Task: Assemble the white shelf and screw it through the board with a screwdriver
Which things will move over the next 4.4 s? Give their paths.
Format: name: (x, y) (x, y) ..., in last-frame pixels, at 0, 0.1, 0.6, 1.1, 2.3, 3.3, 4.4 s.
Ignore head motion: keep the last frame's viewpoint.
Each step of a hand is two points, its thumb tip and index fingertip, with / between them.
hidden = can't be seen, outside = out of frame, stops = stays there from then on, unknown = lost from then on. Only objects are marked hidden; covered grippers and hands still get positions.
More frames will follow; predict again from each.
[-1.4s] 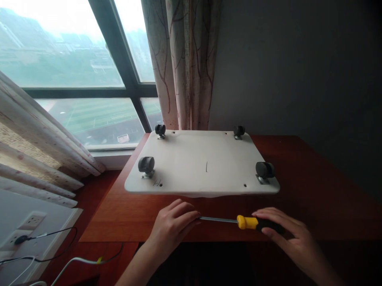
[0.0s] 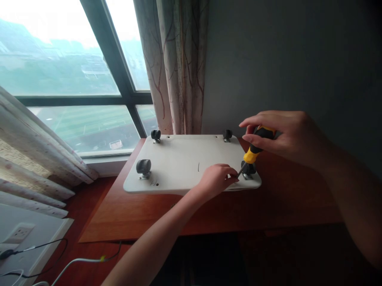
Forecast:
yellow and black screwdriver: (251, 155) (250, 156) (245, 158) (246, 159) stops
left hand: (237, 180)/(237, 180) (236, 181)/(236, 181) (233, 180)/(235, 181) (233, 181)/(234, 180) (201, 208)/(205, 187) stops
right hand: (246, 138)/(240, 132) (244, 139)/(239, 134) (239, 145)/(236, 143) (251, 149)/(236, 141) (244, 148)/(245, 134) (248, 145)/(246, 135) (250, 151)/(244, 130)

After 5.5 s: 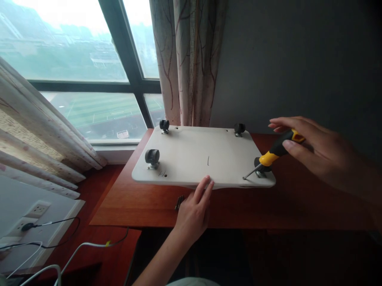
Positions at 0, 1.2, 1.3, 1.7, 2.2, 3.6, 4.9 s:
yellow and black screwdriver: (270, 158) (268, 158) (268, 158) (268, 159) (267, 159) (267, 156) (273, 175)
left hand: (203, 204)/(213, 181) (205, 204)/(213, 182) (205, 204)/(213, 182) (205, 204)/(213, 182) (202, 203)/(212, 181) (183, 198)/(187, 179) (172, 208)/(176, 204)
right hand: (280, 141)/(269, 124) (278, 145)/(272, 121) (279, 145)/(272, 121) (278, 148)/(267, 128) (278, 152)/(265, 132) (265, 145)/(278, 137) (284, 162)/(288, 151)

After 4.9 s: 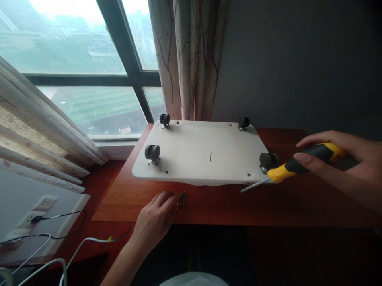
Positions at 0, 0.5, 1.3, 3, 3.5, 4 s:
yellow and black screwdriver: (283, 172) (280, 174) (261, 178) hidden (249, 85) (244, 92)
long metal screw: hidden hidden (182, 201) (224, 166) (235, 117) (232, 119)
left hand: (174, 205)/(178, 200) (175, 204)/(176, 204) (182, 202)/(186, 195) (230, 166)/(234, 159) (233, 118)/(237, 116) (231, 120)/(234, 119)
right hand: (297, 158)/(300, 146) (290, 161)/(295, 150) (274, 165)/(276, 156) unknown

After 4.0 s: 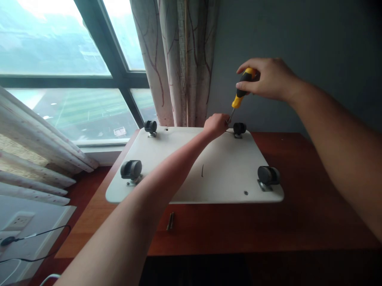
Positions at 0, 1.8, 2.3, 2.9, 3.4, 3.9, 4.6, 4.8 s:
yellow and black screwdriver: (239, 97) (240, 104) (240, 104) (237, 105) stops
left hand: (226, 126)/(229, 125) (167, 220)/(176, 201) stops
right hand: (257, 69)/(249, 72) (239, 90)/(238, 85) (243, 90)/(239, 86) (235, 91)/(237, 82) (234, 93)/(241, 85) (235, 92)/(238, 89) (237, 94)/(235, 86) (233, 93)/(236, 87)

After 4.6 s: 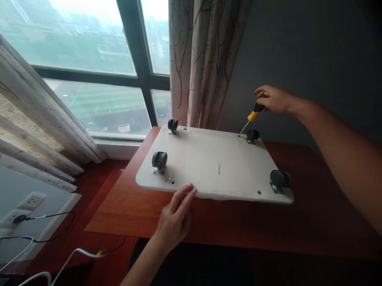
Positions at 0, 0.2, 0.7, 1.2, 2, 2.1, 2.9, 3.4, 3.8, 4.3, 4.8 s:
yellow and black screwdriver: (254, 114) (253, 114) (254, 114) (253, 114) (255, 114) (253, 114) (254, 114) (252, 113) (252, 113) (257, 107) (206, 197)
left hand: (185, 207)/(196, 191) (185, 207)/(196, 191) (185, 208)/(196, 191) (185, 207)/(196, 191) (185, 207)/(196, 191) (185, 207)/(196, 192) (185, 208)/(196, 191) (185, 208)/(196, 191) (184, 208)/(196, 191) (186, 209)/(194, 190) (199, 235)/(182, 189)
right hand: (255, 102)/(253, 96) (251, 102)/(254, 96) (253, 102)/(260, 95) (253, 103)/(254, 95) (252, 104)/(263, 98) (253, 105)/(256, 98) (254, 105)/(260, 96) (254, 106)/(253, 95) (251, 104)/(257, 95) (259, 96)/(268, 83) (197, 208)/(201, 166)

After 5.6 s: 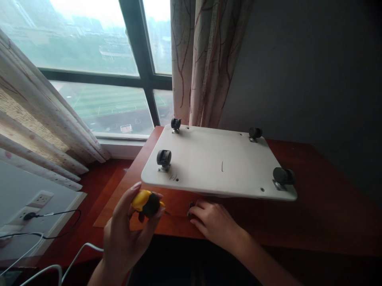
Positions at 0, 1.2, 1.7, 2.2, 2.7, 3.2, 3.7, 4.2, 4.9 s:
yellow and black screwdriver: (151, 204) (149, 208) (138, 197) (131, 154) (150, 154) (152, 154) (160, 147) (167, 142) (170, 139)
long metal screw: (190, 209) (177, 179) stops
left hand: (157, 209)/(140, 184) (156, 211)/(135, 188) (151, 198)/(119, 174) (157, 167)/(79, 122) (165, 166)/(120, 123) (167, 167)/(130, 126) (174, 161)/(145, 107) (179, 148)/(157, 102) (177, 133)/(160, 96)
right hand: (194, 219)/(190, 218) (176, 180)/(177, 178) (201, 188)/(198, 189) (226, 210)/(219, 209) (226, 207)/(219, 201) (227, 206)/(220, 201) (226, 207)/(219, 201) (238, 206)/(237, 189) (234, 202)/(236, 186)

